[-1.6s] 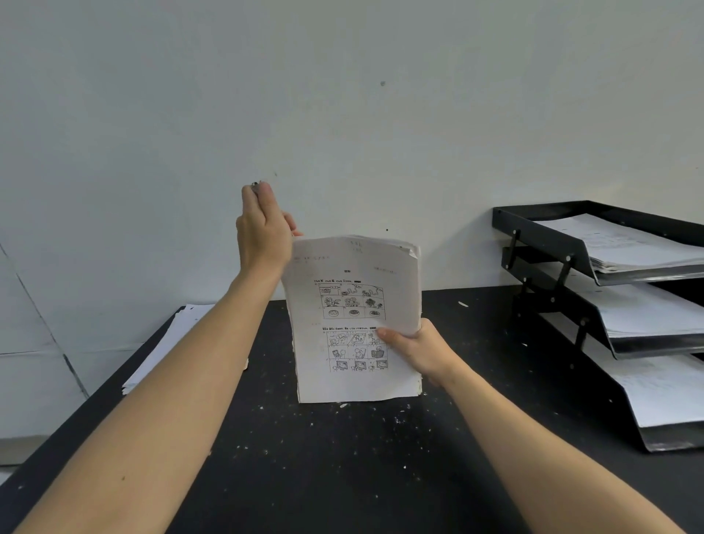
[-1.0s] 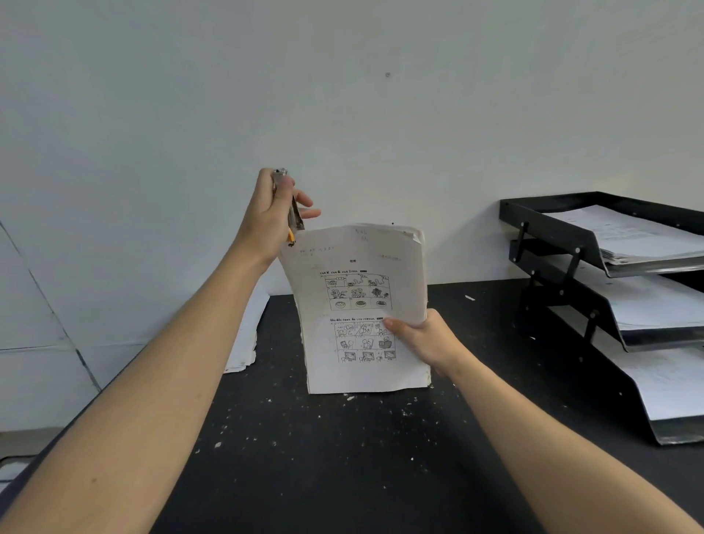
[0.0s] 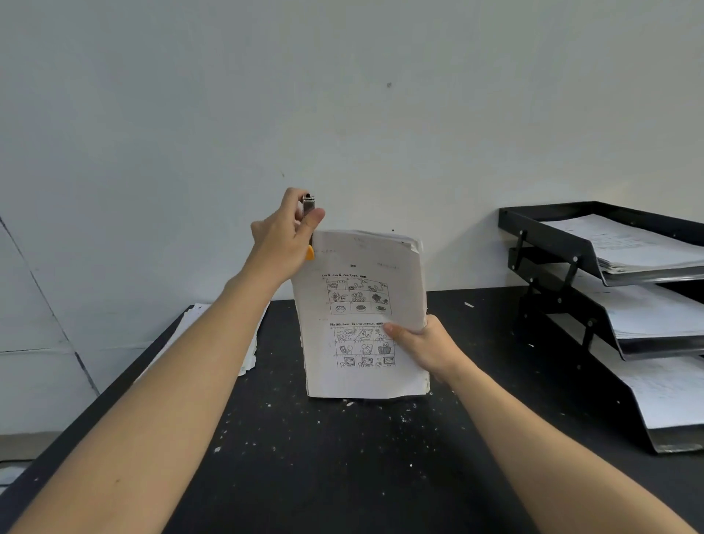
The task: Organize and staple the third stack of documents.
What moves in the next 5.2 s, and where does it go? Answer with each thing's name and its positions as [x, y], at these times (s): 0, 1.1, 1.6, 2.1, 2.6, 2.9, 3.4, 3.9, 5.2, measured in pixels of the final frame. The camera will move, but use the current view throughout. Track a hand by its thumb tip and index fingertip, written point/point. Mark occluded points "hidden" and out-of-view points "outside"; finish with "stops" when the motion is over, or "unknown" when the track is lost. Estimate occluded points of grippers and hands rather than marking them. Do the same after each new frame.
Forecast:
grey and orange stapler: [309, 225] [293, 196] [288, 199] [288, 199] [253, 213] [277, 287] [315, 360] [307, 379] [307, 379]
paper stack with picture worksheet on top: [361, 315] [359, 317] [358, 323] [359, 323] [367, 318] [375, 313] [382, 319] stops
left hand: [316, 206]/[309, 202] [298, 190]/[296, 196] [294, 190]/[289, 201] [295, 194]/[295, 204] [212, 189]/[231, 202] [275, 257]/[277, 273] [313, 362]/[313, 360] [316, 326]/[321, 338] [307, 216]/[317, 226]
right hand: [385, 325]/[382, 319] [384, 326]/[379, 317] [385, 329]/[380, 321] [385, 329]/[379, 322] [394, 326]/[388, 319] [401, 322]/[395, 315] [406, 324]/[402, 317] [409, 329]/[405, 322] [408, 324]/[402, 317]

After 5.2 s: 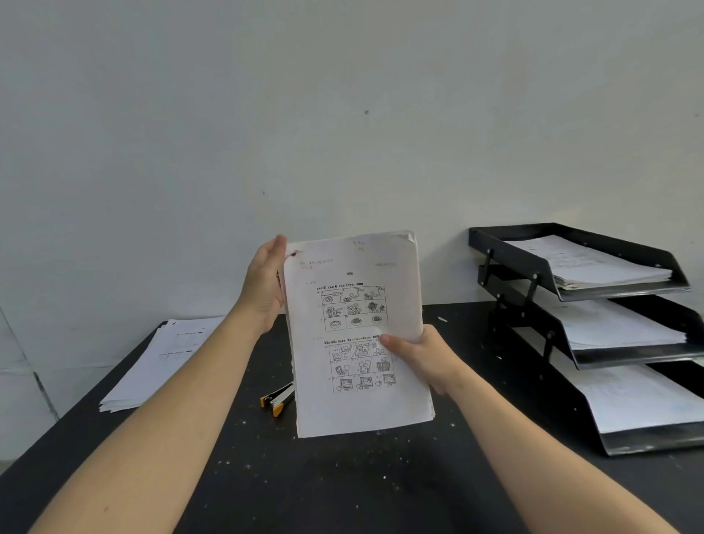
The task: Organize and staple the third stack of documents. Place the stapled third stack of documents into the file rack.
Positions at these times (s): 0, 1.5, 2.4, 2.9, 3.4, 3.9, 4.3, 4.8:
paper stack with picture worksheet on top: [356, 334] [503, 335] outside [703, 359] [626, 335] [579, 319] [572, 315] [572, 315]
left hand: [285, 234]/[295, 243] [479, 360]/[482, 337] [681, 393]/[669, 396] [682, 382]/[664, 385] [578, 346]/[573, 345] [536, 353]/[533, 349] [493, 346]/[489, 341] [260, 322]/[260, 320]
right hand: [382, 338]/[377, 331] [559, 328]/[555, 330] outside outside unknown

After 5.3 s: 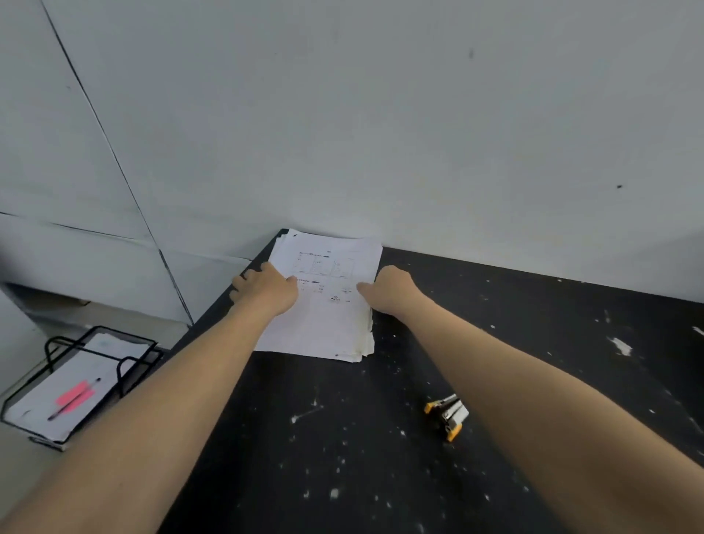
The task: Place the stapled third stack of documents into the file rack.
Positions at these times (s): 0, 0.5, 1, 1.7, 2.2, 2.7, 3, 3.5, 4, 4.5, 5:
left hand: [291, 277]/[265, 271] [283, 282]/[274, 280] [335, 253]/[328, 218] [649, 401]/[641, 374] [673, 405]/[654, 363] outside outside outside outside [691, 337]/[691, 311] [640, 398]/[651, 374]
right hand: [364, 285]/[378, 295] [343, 293]/[350, 293] [438, 254]/[439, 235] outside outside outside outside outside outside outside outside

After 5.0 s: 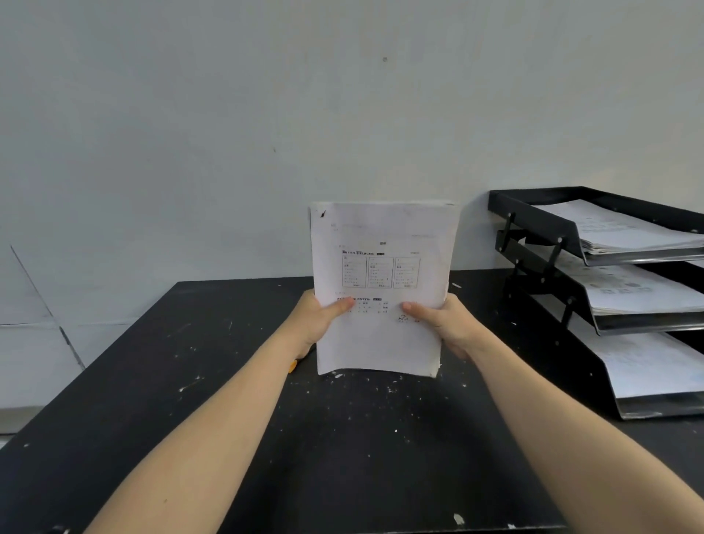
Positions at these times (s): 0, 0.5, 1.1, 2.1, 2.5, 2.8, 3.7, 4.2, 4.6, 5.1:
grey and orange stapler: [294, 364] [303, 350] [263, 257] [294, 174] [306, 185] [304, 183] [302, 174] [308, 173] [304, 191] [309, 193]
paper stack with three-box worksheet on top: [382, 288] [381, 286] [377, 291] [359, 296] [358, 296] [360, 297] [359, 298] [358, 299] [361, 298] [363, 296]
left hand: [352, 301]/[357, 289] [319, 350]/[295, 348] [270, 261]/[274, 255] [293, 153]/[301, 168] [314, 162]/[315, 172] [313, 174]/[311, 186] [307, 154]/[304, 168] [318, 160]/[316, 173] [314, 160]/[314, 173] [321, 164]/[321, 173]
right hand: [402, 306]/[397, 292] [404, 299]/[399, 290] [399, 300]/[394, 291] [386, 305]/[381, 296] stops

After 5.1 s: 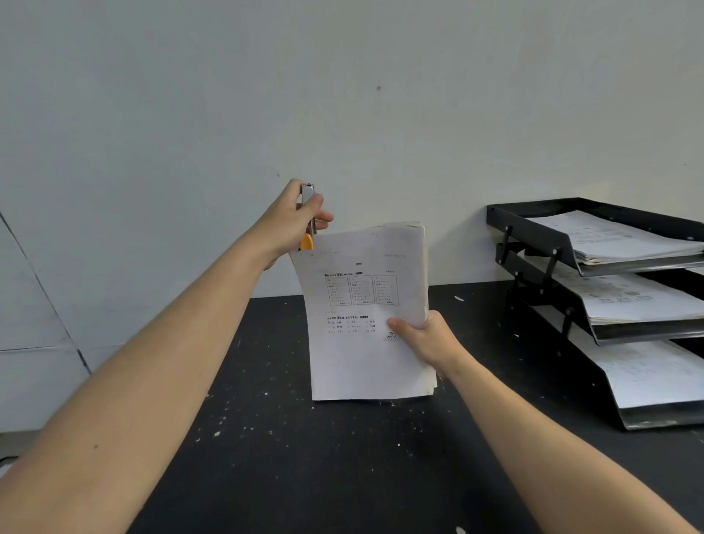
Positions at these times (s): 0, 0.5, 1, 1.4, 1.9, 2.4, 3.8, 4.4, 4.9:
grey and orange stapler: [308, 217] [316, 220] [295, 195] [288, 197] [285, 198] [287, 203] [307, 376] [301, 375] [296, 374]
paper stack with three-box worksheet on top: [364, 312] [364, 312] [358, 315] [355, 315] [355, 319] [354, 324] [388, 315] [431, 331] [499, 304]
left hand: [319, 191]/[319, 198] [329, 202]/[326, 205] [300, 190]/[302, 199] [294, 188]/[293, 198] [289, 189]/[288, 204] [291, 195]/[291, 211] [318, 365]/[303, 362] [391, 314]/[390, 294] [453, 308]/[438, 291]
right hand: [390, 320]/[386, 312] [390, 322]/[385, 312] [386, 320]/[379, 311] [383, 320]/[378, 313] [384, 322]/[378, 314] [384, 327]/[377, 319] [412, 320]/[408, 314] [455, 336]/[458, 330] [585, 307]/[552, 309]

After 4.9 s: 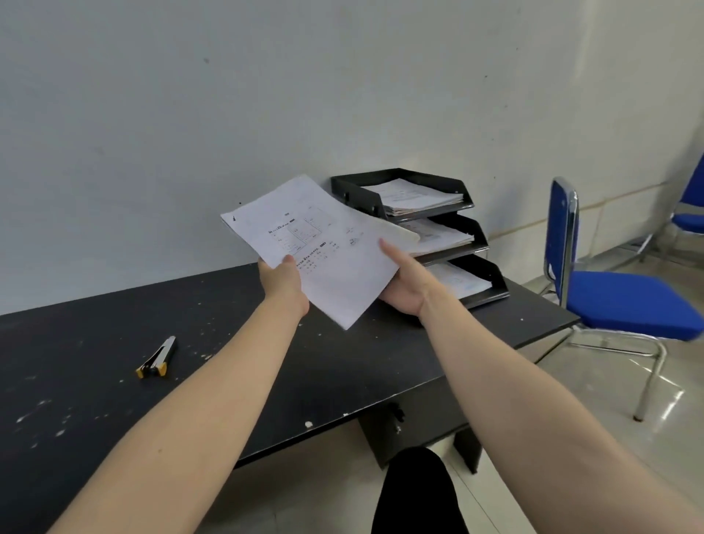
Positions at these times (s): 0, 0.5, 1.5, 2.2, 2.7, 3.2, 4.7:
grey and orange stapler: [157, 358] [157, 358] [157, 358] [157, 358] [157, 358] [157, 358] [236, 302]
paper stack with three-box worksheet on top: [319, 248] [382, 260] [496, 300] [437, 285] [425, 285] [458, 290] [458, 290]
left hand: [291, 260]/[279, 248] [371, 276]/[366, 252] [418, 302]/[416, 296] [413, 295]/[402, 284] [404, 300]/[395, 285] [351, 282]/[355, 275] [220, 303]/[225, 299]
right hand: [375, 240]/[363, 249] [441, 277]/[438, 277] [568, 327]/[571, 325] [464, 278]/[467, 283] [450, 284]/[452, 277] [417, 261]/[434, 254] [239, 304]/[242, 305]

